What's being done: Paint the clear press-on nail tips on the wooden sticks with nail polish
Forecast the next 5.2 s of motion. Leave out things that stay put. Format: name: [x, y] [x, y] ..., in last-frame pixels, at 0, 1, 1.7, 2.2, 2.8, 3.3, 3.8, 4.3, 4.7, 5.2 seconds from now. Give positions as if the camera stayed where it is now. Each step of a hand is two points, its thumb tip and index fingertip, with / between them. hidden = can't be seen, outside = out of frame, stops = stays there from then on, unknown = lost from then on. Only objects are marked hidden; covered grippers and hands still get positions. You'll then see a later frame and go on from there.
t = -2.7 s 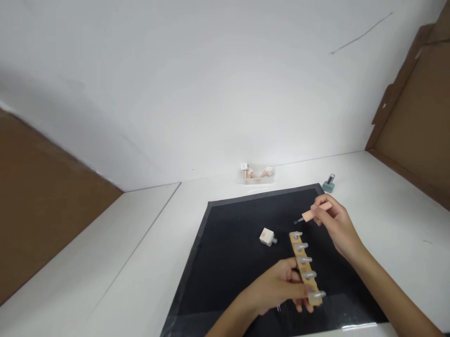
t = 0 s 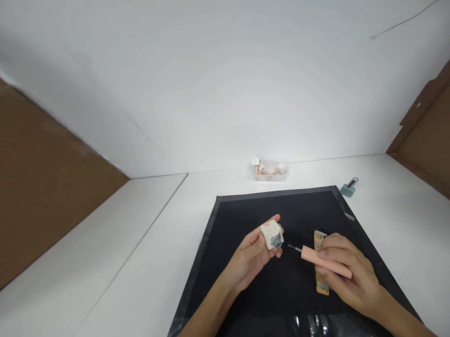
peach nail polish brush cap: [323, 261] [330, 258] [327, 264] [328, 268] [349, 267] [357, 255] [368, 234] [370, 227] [366, 226] [360, 223]
white square nail polish bottle: [272, 234] [281, 244] [287, 248] [287, 252] [284, 243] [278, 234] stops
left hand: [268, 236]/[278, 217] [278, 241]/[293, 239] [280, 240]/[293, 243] [279, 246]/[291, 251] [289, 236]/[284, 239] [285, 237]/[277, 231] [273, 250]/[277, 222] [310, 282]/[311, 247] [317, 263]/[315, 220] [323, 268]/[331, 220]
right hand: [321, 260]/[315, 260] [327, 256]/[323, 257] [326, 262]/[319, 268] [325, 262]/[311, 262] [346, 261]/[337, 277] [351, 246]/[345, 258] [360, 229]/[363, 231] [364, 226]/[364, 226] [362, 226]/[359, 225] [356, 225]/[352, 221]

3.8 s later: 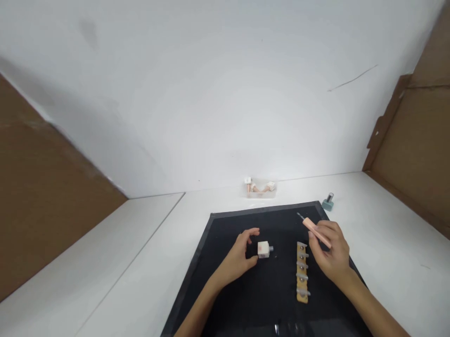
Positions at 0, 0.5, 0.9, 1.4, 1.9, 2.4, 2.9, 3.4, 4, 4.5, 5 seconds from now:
wooden stick with clear nail tips: [302, 272] [302, 272] [302, 272] [302, 272] [318, 282] [281, 237] [271, 242] [266, 257] [272, 262] stops
peach nail polish brush cap: [316, 232] [321, 229] [321, 229] [318, 227] [323, 222] [310, 214] [294, 225] [314, 218] [308, 240] [306, 235] [302, 239]
left hand: [256, 258]/[260, 233] [285, 283]/[287, 253] [294, 268]/[294, 230] [298, 271]/[307, 230] [303, 295]/[307, 265] [267, 247]/[260, 239] [273, 248]/[266, 235] [282, 255]/[283, 245] [288, 263]/[289, 260] [286, 265]/[288, 261] [283, 261]/[286, 259]
right hand: [314, 230]/[311, 230] [319, 228]/[316, 227] [319, 229]/[315, 228] [317, 229]/[313, 226] [320, 224]/[319, 222] [311, 211]/[307, 208] [291, 228]/[289, 222] [311, 217]/[307, 217] [302, 235]/[303, 248] [303, 232]/[304, 245] [300, 241]/[300, 249]

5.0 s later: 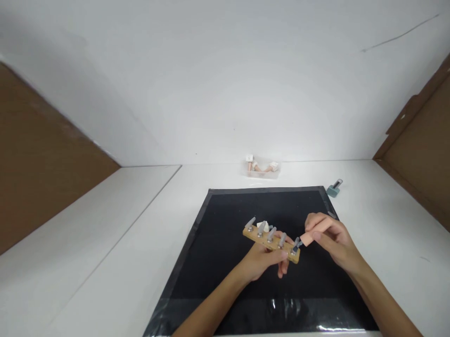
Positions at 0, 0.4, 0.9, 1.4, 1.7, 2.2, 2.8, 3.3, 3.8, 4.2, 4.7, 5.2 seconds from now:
peach nail polish brush cap: [316, 231] [316, 228] [317, 229] [317, 229] [322, 225] [317, 229] [317, 229] [315, 233] [321, 223] [315, 226] [314, 231] [317, 222]
left hand: [290, 253]/[290, 248] [288, 253]/[289, 246] [289, 253]/[291, 249] [296, 254]/[294, 250] [298, 257]/[293, 252] [304, 263]/[294, 254] [304, 263]/[292, 254] [297, 255]/[291, 249] [287, 248]/[285, 243] [285, 247]/[283, 245] [284, 247]/[285, 244] [281, 248]/[283, 244]
right hand: [313, 233]/[312, 242] [314, 228]/[312, 238] [315, 227]/[312, 238] [314, 227]/[314, 241] [319, 220]/[317, 232] [310, 224]/[318, 242] [309, 226]/[317, 244] [315, 231]/[311, 239] [319, 225]/[315, 230] [311, 228]/[309, 236] [313, 235]/[309, 240] [314, 223]/[311, 230]

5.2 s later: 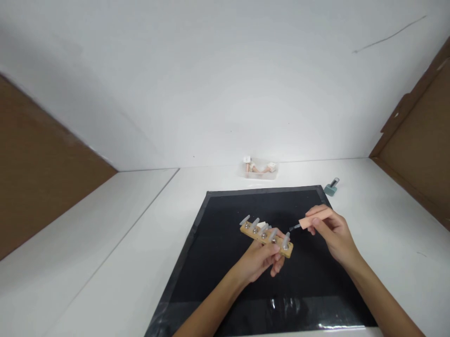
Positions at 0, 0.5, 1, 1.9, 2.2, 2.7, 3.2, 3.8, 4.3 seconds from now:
wooden stick with clear nail tips: [266, 239] [268, 238] [269, 239] [270, 239] [268, 239] [268, 239] [271, 241] [273, 243] [248, 229]
peach nail polish brush cap: [315, 218] [315, 221] [314, 227] [313, 228] [316, 224] [316, 219] [314, 219] [318, 205] [302, 216]
left hand: [281, 246]/[282, 241] [284, 245]/[282, 241] [287, 246]/[286, 243] [288, 246]/[286, 244] [285, 245]/[284, 243] [283, 245]/[284, 241] [291, 250]/[289, 245] [297, 250]/[292, 244] [275, 228]/[270, 220]
right hand: [312, 219]/[309, 227] [313, 222]/[310, 231] [312, 227]/[309, 236] [311, 228]/[307, 235] [314, 223]/[309, 230] [312, 219]/[310, 229] [310, 217]/[310, 230] [312, 208]/[305, 203] [304, 221]/[295, 228]

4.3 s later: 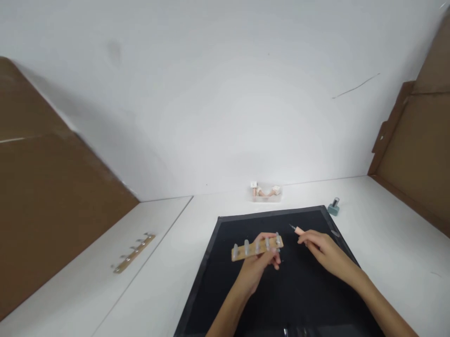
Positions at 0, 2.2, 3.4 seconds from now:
peach nail polish brush cap: [303, 235] [282, 250] [281, 250]
right hand: [306, 239]/[298, 246] [284, 250]/[281, 246] [281, 246]/[281, 251]

